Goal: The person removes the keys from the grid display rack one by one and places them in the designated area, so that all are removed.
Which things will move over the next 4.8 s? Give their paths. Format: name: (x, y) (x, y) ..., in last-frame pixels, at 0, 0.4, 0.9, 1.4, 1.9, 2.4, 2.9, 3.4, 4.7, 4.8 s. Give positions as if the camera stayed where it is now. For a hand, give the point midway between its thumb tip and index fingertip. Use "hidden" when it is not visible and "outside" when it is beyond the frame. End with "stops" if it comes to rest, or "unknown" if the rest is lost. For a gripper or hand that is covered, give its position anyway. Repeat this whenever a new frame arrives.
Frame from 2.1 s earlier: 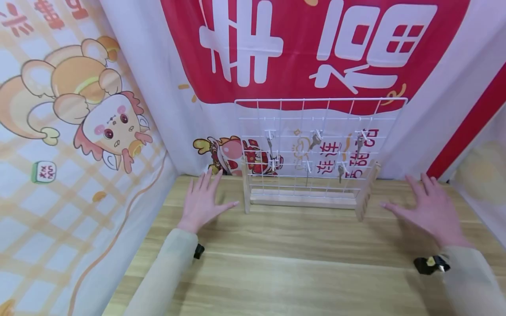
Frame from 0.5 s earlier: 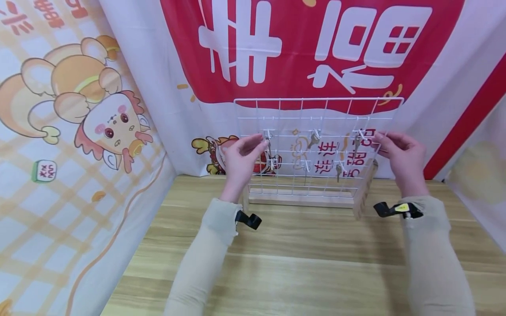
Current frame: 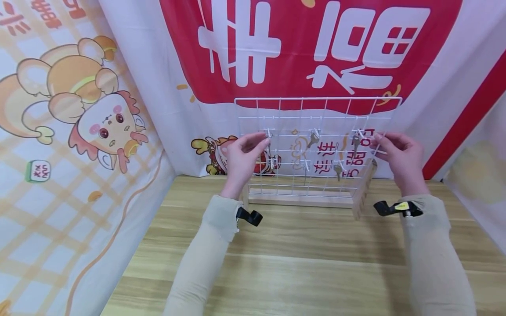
silver key: (268, 144) (267, 144) (267, 144) (267, 148) (273, 183) (283, 219) (298, 236) (319, 237) stops
left hand: (262, 137) (264, 137) (263, 137) (261, 141) (267, 174) (277, 210) (292, 226) (315, 227) stops

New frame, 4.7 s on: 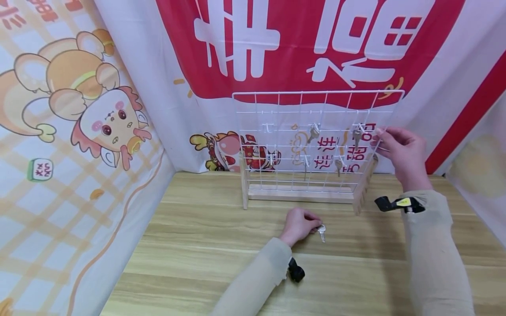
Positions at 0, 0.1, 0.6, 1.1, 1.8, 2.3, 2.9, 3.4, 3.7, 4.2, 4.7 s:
silver key: (313, 133) (313, 133) (313, 133) (313, 133) (313, 135) (314, 135) (316, 136) (317, 138) (318, 138) (320, 147) (307, 175)
left hand: (317, 221) (317, 221) (307, 200) (296, 161) (308, 135) (311, 132) (311, 130) (310, 132) (311, 131) (313, 138) (300, 165)

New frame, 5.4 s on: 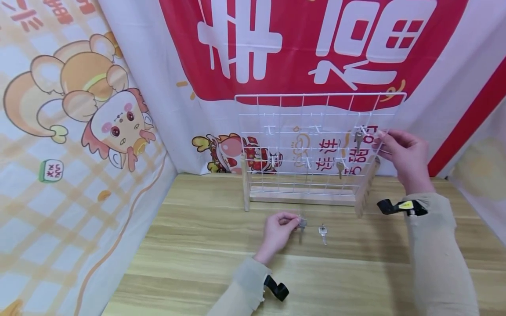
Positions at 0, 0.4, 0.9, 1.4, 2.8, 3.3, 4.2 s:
silver key: (302, 227) (307, 233) (309, 234) stops
left hand: (296, 218) (301, 226) (304, 226) (304, 228) (313, 176) (341, 147) (357, 133)

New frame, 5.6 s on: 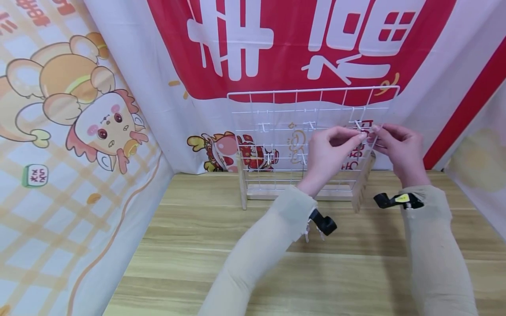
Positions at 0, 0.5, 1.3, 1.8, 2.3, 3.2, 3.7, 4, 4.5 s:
silver key: (364, 143) (348, 160) (302, 195) (292, 219) (288, 232) stops
left hand: (357, 135) (340, 154) (298, 189) (286, 210) (286, 222) (287, 224) (287, 223) (287, 224) (277, 199)

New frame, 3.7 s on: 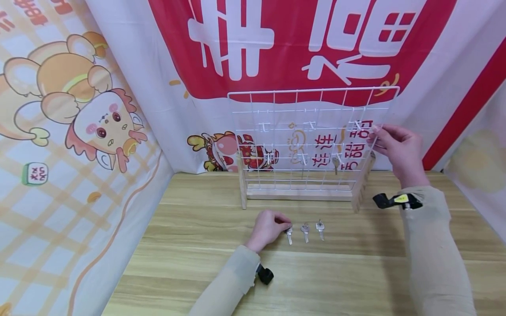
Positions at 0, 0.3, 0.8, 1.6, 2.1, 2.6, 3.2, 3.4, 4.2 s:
left hand: (287, 223) (287, 224) (277, 199) (261, 160) (260, 158) (262, 158) (263, 161) (263, 164) (262, 168)

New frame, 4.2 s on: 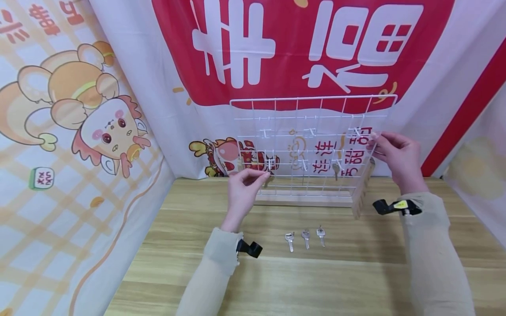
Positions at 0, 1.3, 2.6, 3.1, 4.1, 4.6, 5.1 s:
silver key: (266, 181) (273, 240) (272, 241) (269, 245) stops
left hand: (263, 174) (268, 232) (267, 228) (277, 197) (300, 168) stops

